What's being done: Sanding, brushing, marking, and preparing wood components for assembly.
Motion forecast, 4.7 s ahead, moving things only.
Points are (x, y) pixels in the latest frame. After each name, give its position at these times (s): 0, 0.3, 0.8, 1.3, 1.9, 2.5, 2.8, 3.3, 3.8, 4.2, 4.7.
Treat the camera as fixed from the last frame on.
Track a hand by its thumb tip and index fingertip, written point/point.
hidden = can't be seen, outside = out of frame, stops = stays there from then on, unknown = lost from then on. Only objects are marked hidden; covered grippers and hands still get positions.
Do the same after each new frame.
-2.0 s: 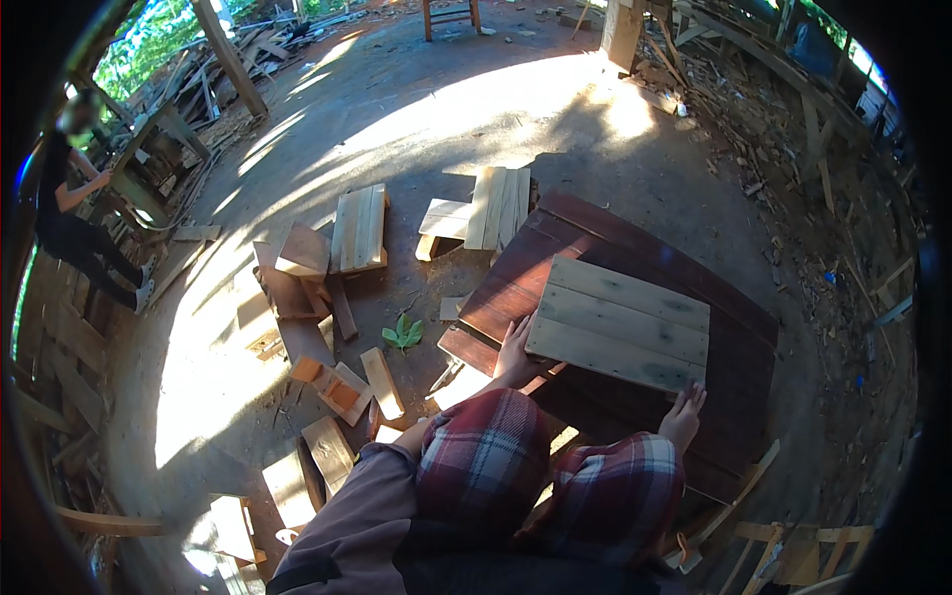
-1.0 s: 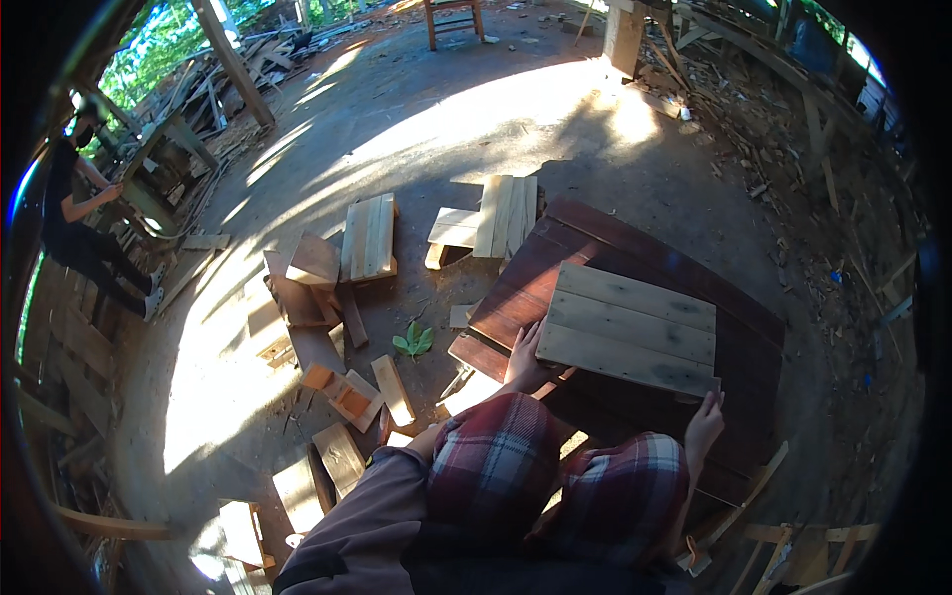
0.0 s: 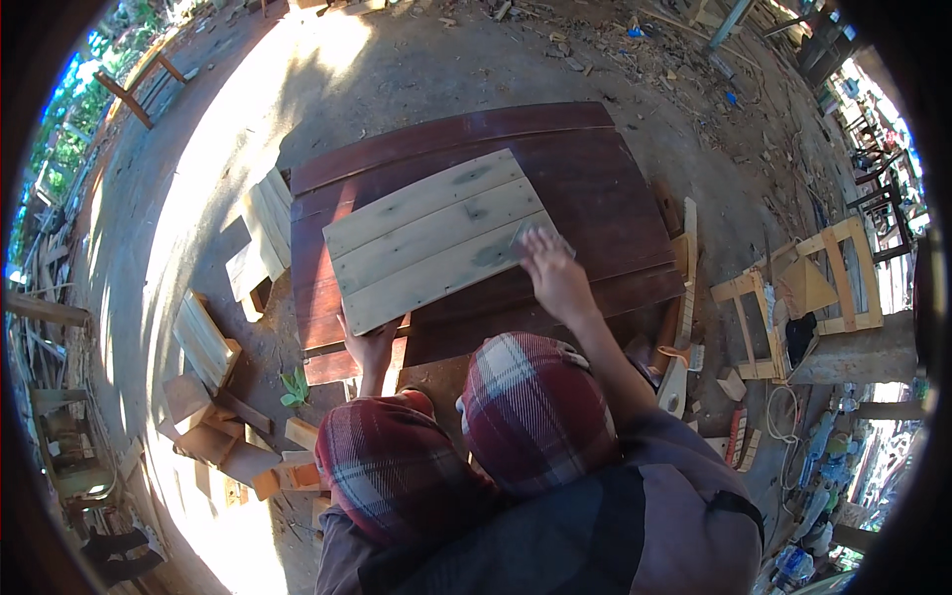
piece of sandpaper: (535, 238) (554, 184) (534, 216) (531, 180) (470, 213) (463, 185) (536, 136) (633, 256) stops
paintbrush with orange handle: (681, 356) (681, 356) (681, 356) (681, 356) (681, 356) (681, 356) (681, 356) (681, 356) (693, 361) (657, 246) (372, 287)
left hand: (404, 310)/(363, 292) (408, 307)/(368, 289) (407, 308)/(368, 290) (408, 307)/(369, 289) (403, 310)/(364, 291) (423, 303)/(392, 285) (490, 318)/(466, 290) (547, 327)/(530, 294) (434, 304)/(400, 282) (410, 307)/(367, 283) (416, 307)/(370, 280)
right hand: (531, 254)/(533, 231) (555, 190)/(557, 181) (521, 221)/(527, 202) (509, 203)/(514, 184) (474, 220)/(471, 204) (455, 197)/(455, 187) (539, 151)/(537, 146) (707, 297)/(695, 286) (680, 352)/(688, 339) (672, 238)/(674, 236) (378, 268)/(388, 262)

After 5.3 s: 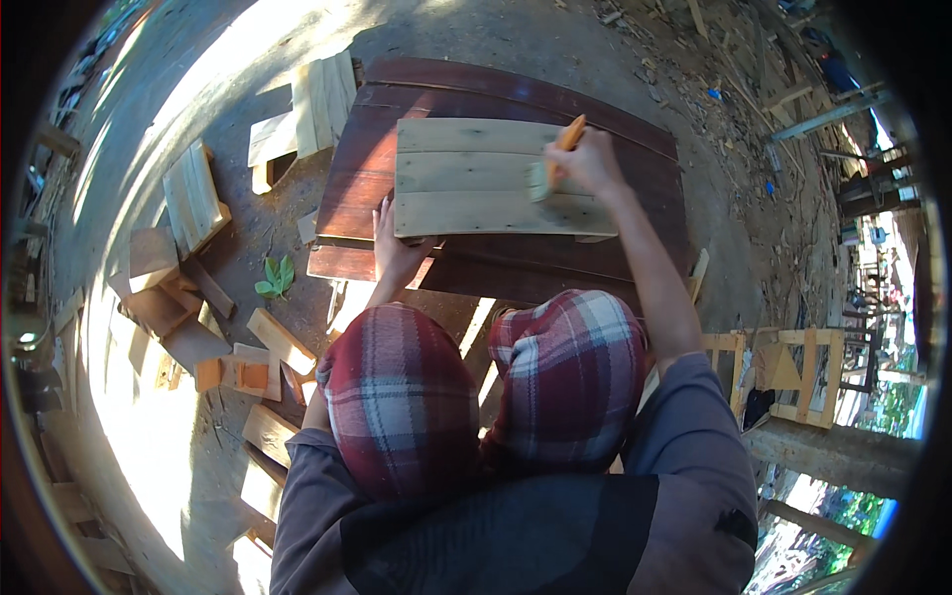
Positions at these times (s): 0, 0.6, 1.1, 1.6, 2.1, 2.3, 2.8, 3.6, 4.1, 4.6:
paintbrush with orange handle: (556, 159) (590, 190) (572, 210) (577, 189) (585, 147) (541, 158) (552, 115) (610, 124) (578, 120) (625, 150)
left hand: (443, 237)/(408, 194) (429, 235)/(403, 201) (425, 233)/(402, 200) (422, 233)/(396, 203) (431, 234)/(398, 195) (429, 234)/(395, 195) (430, 237)/(398, 197) (427, 238)/(403, 208) (429, 237)/(401, 200) (441, 239)/(409, 196)
right hand: (546, 143)/(556, 153) (595, 178)/(594, 184) (574, 200)/(574, 205) (575, 181)/(574, 184) (578, 137)/(576, 144) (545, 143)/(546, 148) (543, 106)/(550, 113) (594, 111)/(602, 119) (578, 105)/(580, 117) (631, 139)/(626, 148)

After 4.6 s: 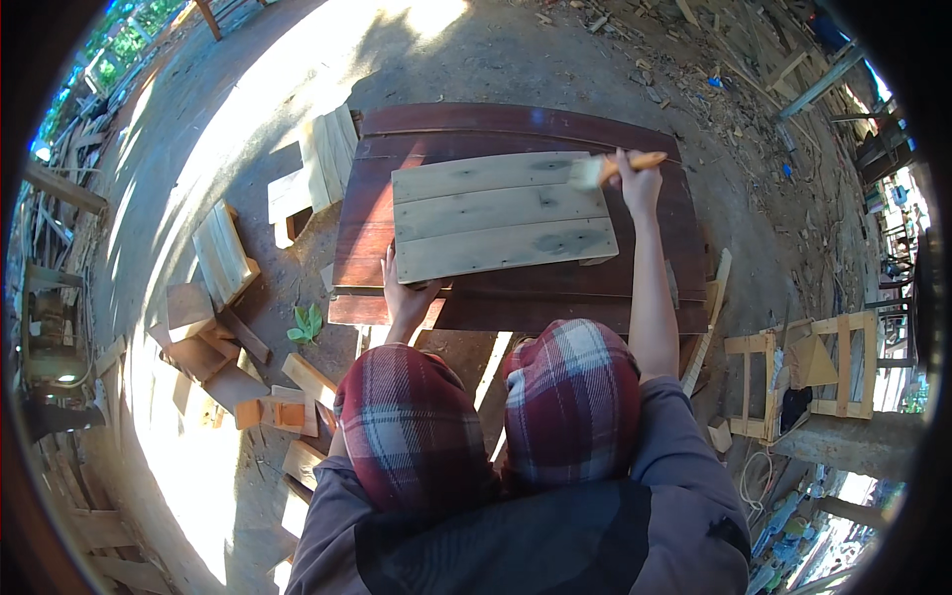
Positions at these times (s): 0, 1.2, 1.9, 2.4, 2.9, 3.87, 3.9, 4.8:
paintbrush with orange handle: (613, 167) (465, 145) (403, 168) (498, 112) (489, 124) (552, 154) (555, 154) (412, 214)
right hand: (621, 153)/(619, 163) (446, 147)/(463, 158) (398, 166)/(408, 164) (477, 113)/(493, 125) (479, 103)/(485, 119) (531, 133)/(546, 147) (538, 134)/(554, 147) (416, 190)/(419, 205)

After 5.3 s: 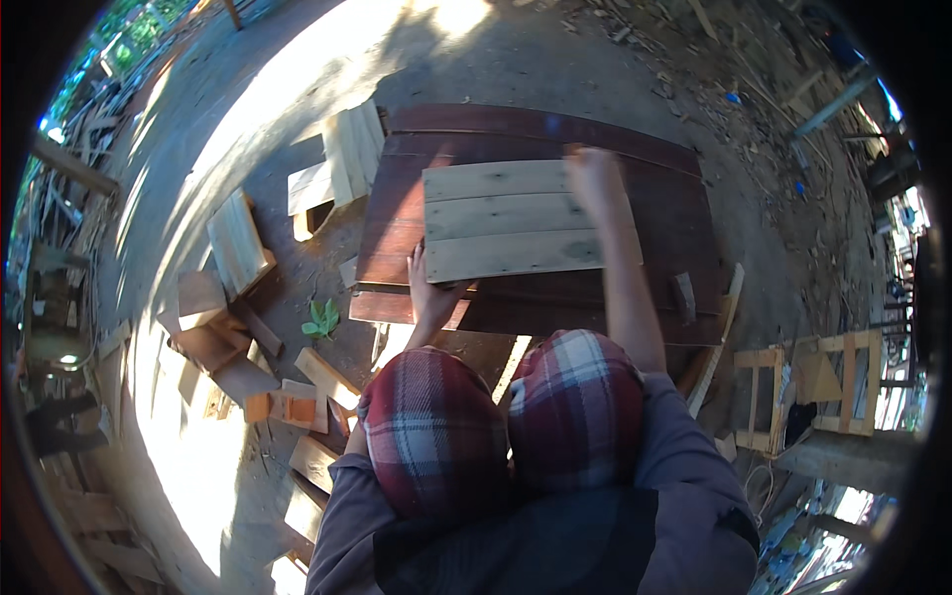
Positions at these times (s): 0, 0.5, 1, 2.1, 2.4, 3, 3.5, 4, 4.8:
small pale wooden plank stool: (527, 219) (541, 219) (539, 220) (548, 217) (532, 215) (531, 217) (544, 214) stops
paintbrush with orange handle: (576, 164) (629, 170) (446, 165) (479, 155) (517, 113) (595, 137) (472, 180) (524, 167) (621, 177)
right hand: (578, 158)/(582, 165) (625, 155)/(620, 159) (428, 165)/(440, 175) (473, 136)/(478, 148) (518, 122)/(526, 125) (586, 117)/(587, 129) (476, 165)/(482, 176) (529, 172)/(540, 180) (608, 183)/(617, 194)

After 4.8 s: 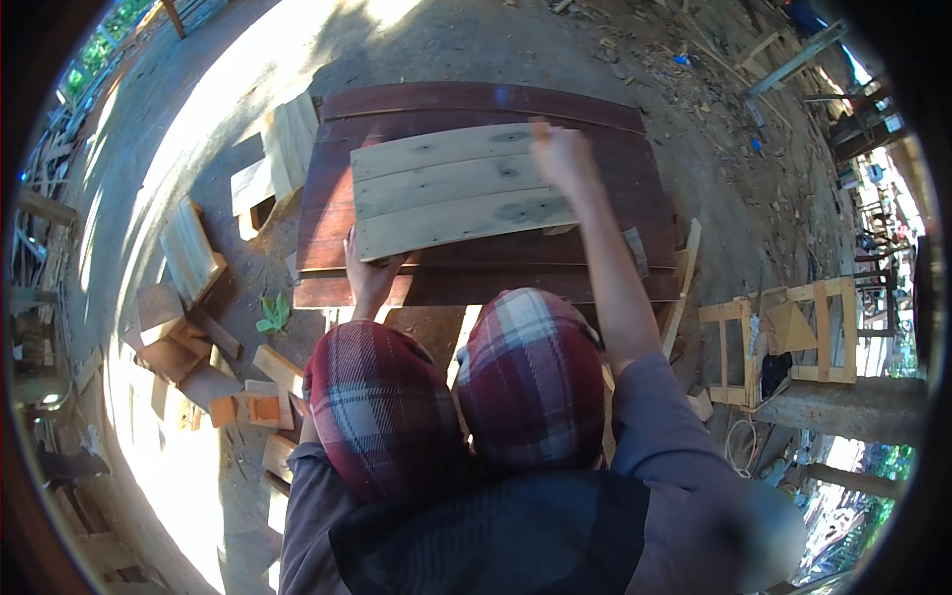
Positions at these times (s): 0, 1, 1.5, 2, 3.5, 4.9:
small pale wooden plank stool: (464, 189) (458, 189) (462, 188) (462, 187) (499, 173) (468, 177)
paintbrush with orange handle: (540, 137) (585, 156) (405, 238) (595, 197) (714, 310) hidden
left hand: (407, 252)/(380, 227) (405, 249)/(380, 222) (415, 252)/(388, 224) (403, 253)/(377, 224) (410, 215)/(435, 191) (433, 142)/(396, 151)
right hand: (526, 144)/(539, 154) (570, 155)/(577, 171) (410, 225)/(407, 230) (577, 183)/(580, 192) (696, 311)/(704, 303) (632, 265)/(654, 249)

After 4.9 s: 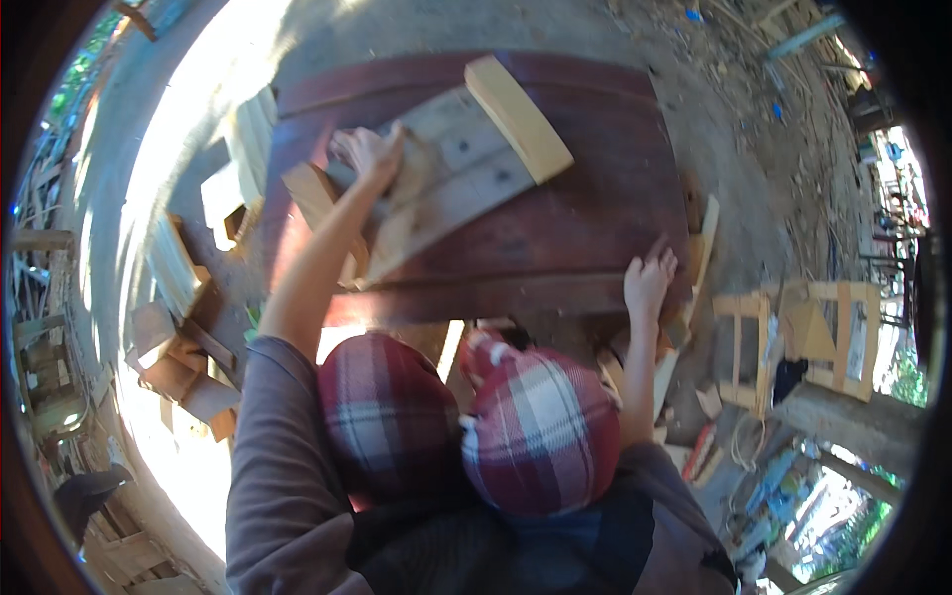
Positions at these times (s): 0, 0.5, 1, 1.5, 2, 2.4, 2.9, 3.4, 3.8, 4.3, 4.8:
small pale wooden plank stool: (434, 176) (457, 189) (456, 196) (461, 195) (453, 194) (442, 209) (458, 211) (447, 206) (449, 211) (446, 206) (441, 209)
piece of sandpaper: (657, 253) (591, 177) (585, 200) (549, 106) (562, 163) (562, 191) (557, 139) (567, 195) (587, 202) (574, 175) (570, 194)
left hand: (398, 131)/(360, 145) (445, 142)/(405, 149) (368, 162)/(330, 131) (362, 193)/(318, 172) (360, 196)/(315, 169) (352, 196)/(318, 166) (355, 197)/(322, 165) (363, 196)/(332, 163) (373, 200)/(327, 175) (371, 214)/(326, 180) (371, 215)/(317, 184)
right hand: (634, 260)/(659, 240) (595, 199)/(588, 180) (588, 213)/(587, 187) (557, 120)/(556, 116) (573, 166)/(568, 154) (567, 202)/(564, 182) (560, 148)/(558, 141) (574, 196)/(576, 183) (586, 208)/(585, 185) (572, 187)/(567, 164) (573, 205)/(572, 180)

